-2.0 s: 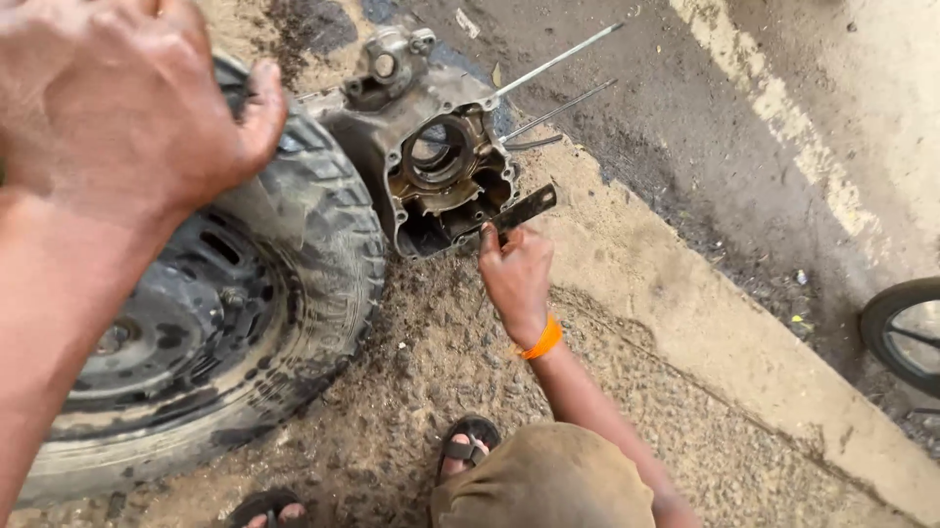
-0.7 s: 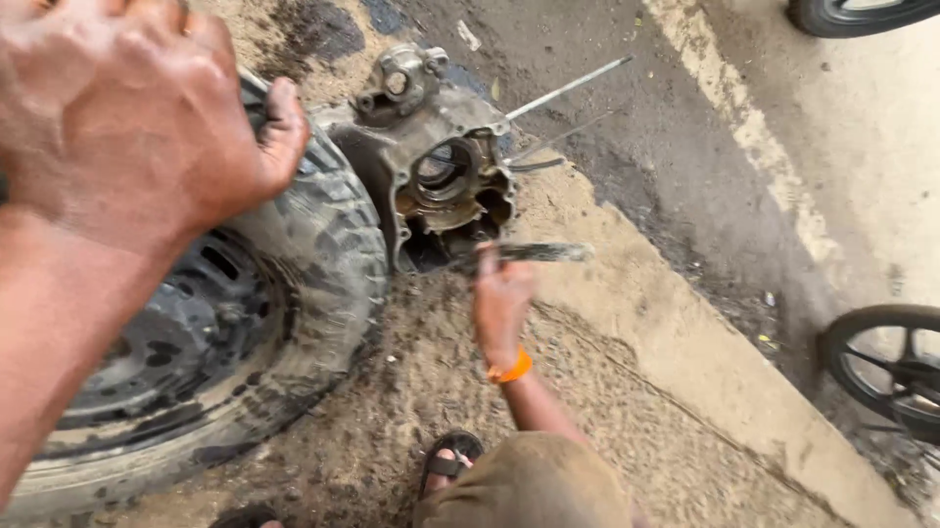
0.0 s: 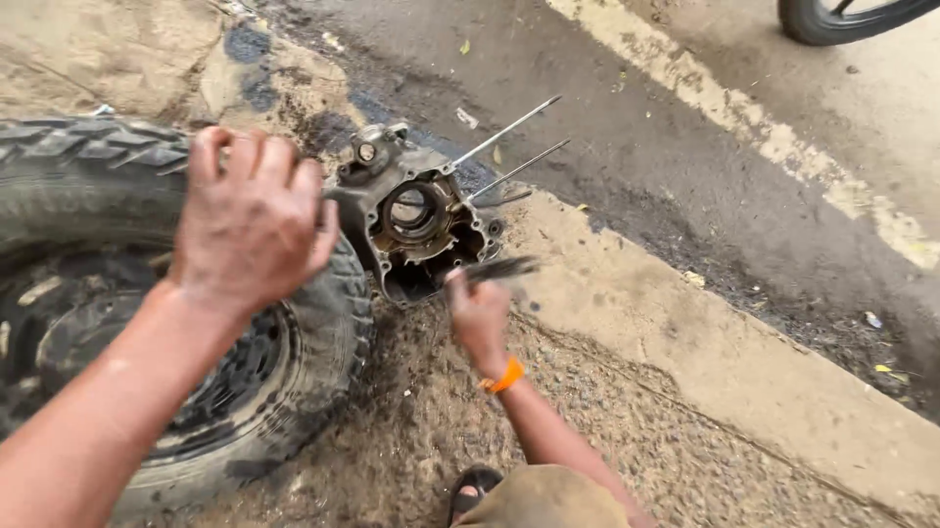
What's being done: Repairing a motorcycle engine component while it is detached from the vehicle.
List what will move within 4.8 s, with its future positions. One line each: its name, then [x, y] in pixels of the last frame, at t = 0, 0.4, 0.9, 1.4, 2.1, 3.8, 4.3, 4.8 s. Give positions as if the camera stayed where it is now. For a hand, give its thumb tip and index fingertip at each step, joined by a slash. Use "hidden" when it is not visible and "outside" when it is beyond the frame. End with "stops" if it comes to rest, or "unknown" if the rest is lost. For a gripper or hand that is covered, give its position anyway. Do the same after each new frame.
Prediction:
flat dark metal scraper blade: [491, 271] [458, 256] [471, 234] [479, 236] [510, 344] hidden hidden [608, 313]
left hand: [329, 200]/[288, 172] [316, 211]/[274, 169] [319, 210]/[281, 137] [321, 216]/[278, 145] [424, 281]/[427, 270] unknown
right hand: [444, 278]/[449, 302] [429, 273]/[440, 305] [428, 271]/[448, 293] [449, 259]/[461, 289] [478, 352]/[483, 382] unknown

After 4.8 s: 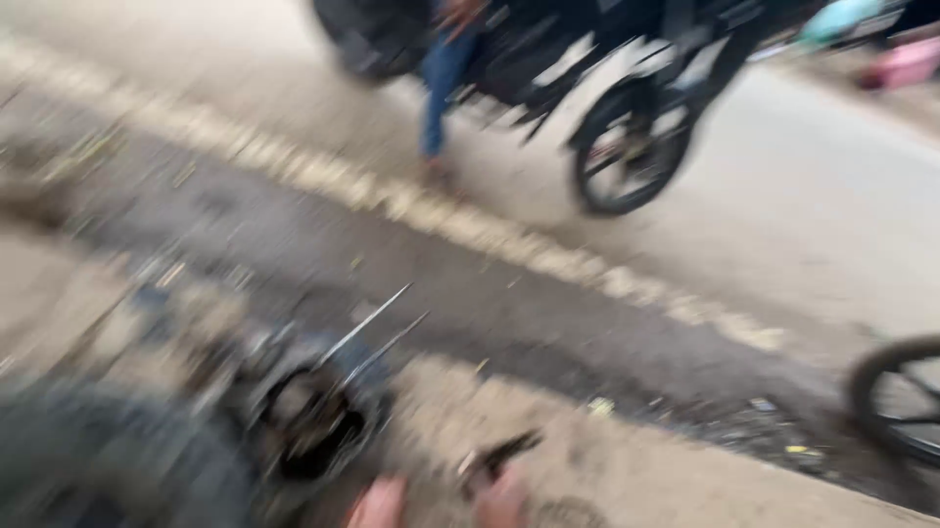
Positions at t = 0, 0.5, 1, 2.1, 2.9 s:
flat dark metal scraper blade: [499, 455] [479, 466] [403, 421] [417, 475] [416, 486]
left hand: outside/[420, 497] [167, 358]/[149, 310] [54, 451]/outside [88, 468]/outside [77, 463]/outside
right hand: [498, 465]/[494, 475] [474, 471]/[463, 466] [375, 442]/[387, 460] [381, 478]/[381, 503] [392, 480]/[398, 478]

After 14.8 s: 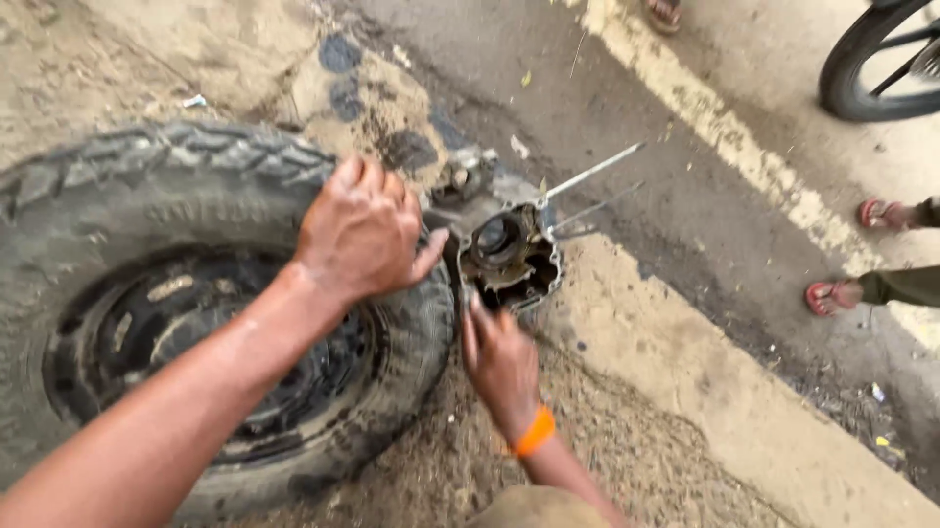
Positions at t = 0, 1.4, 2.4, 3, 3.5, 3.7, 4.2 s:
flat dark metal scraper blade: hidden [457, 258] [586, 222] [550, 242] [526, 271] [542, 259] [663, 235]
left hand: [445, 240]/[380, 216] [432, 230]/[392, 197] [440, 234]/[393, 215] [453, 232]/[409, 208] [455, 233]/[412, 205] [456, 235]/[412, 210] [447, 256]/[400, 233]
right hand: [467, 316]/[474, 293] [455, 261]/[465, 246] [559, 205]/[548, 184] [526, 234]/[525, 232] [516, 248]/[516, 243] [519, 257]/[521, 243] [628, 225]/[634, 263]

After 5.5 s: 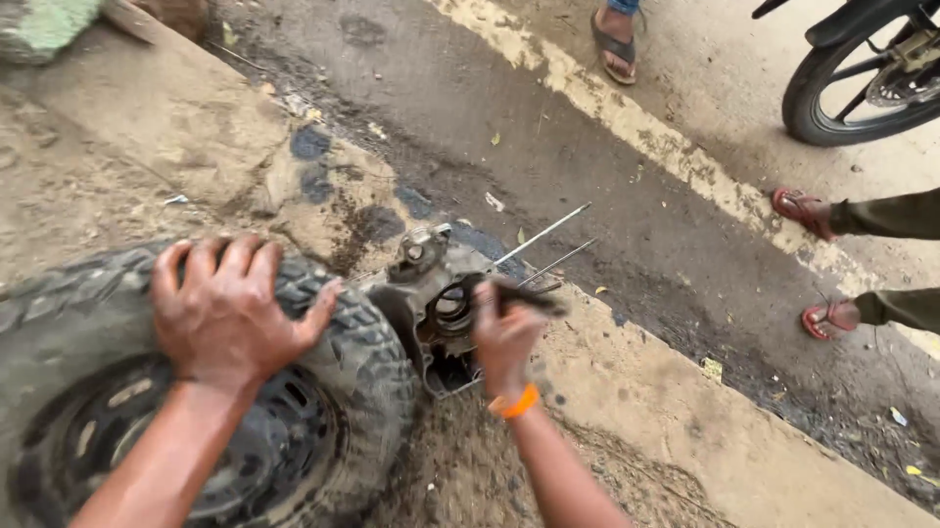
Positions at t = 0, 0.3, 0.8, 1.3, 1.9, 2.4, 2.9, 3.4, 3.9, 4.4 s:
flat dark metal scraper blade: [520, 296] [488, 312] [519, 301] [549, 289] [542, 295] [576, 266] [565, 274] [533, 293] stops
left hand: [334, 297]/[264, 256] [327, 288]/[264, 254] [325, 286]/[264, 254] [326, 282]/[264, 253] [324, 281]/[270, 252] [318, 288]/[260, 253] [311, 287]/[262, 258] [308, 283]/[260, 253] [309, 282]/[259, 253] [323, 279]/[271, 248]
right hand: [482, 296]/[488, 315] [479, 296]/[484, 291] [504, 301]/[496, 277] [503, 284]/[507, 309] [494, 297]/[502, 294] [540, 277]/[537, 304] [524, 269]/[516, 287] [502, 298]/[506, 280] [503, 281]/[503, 315] [485, 284]/[480, 291]

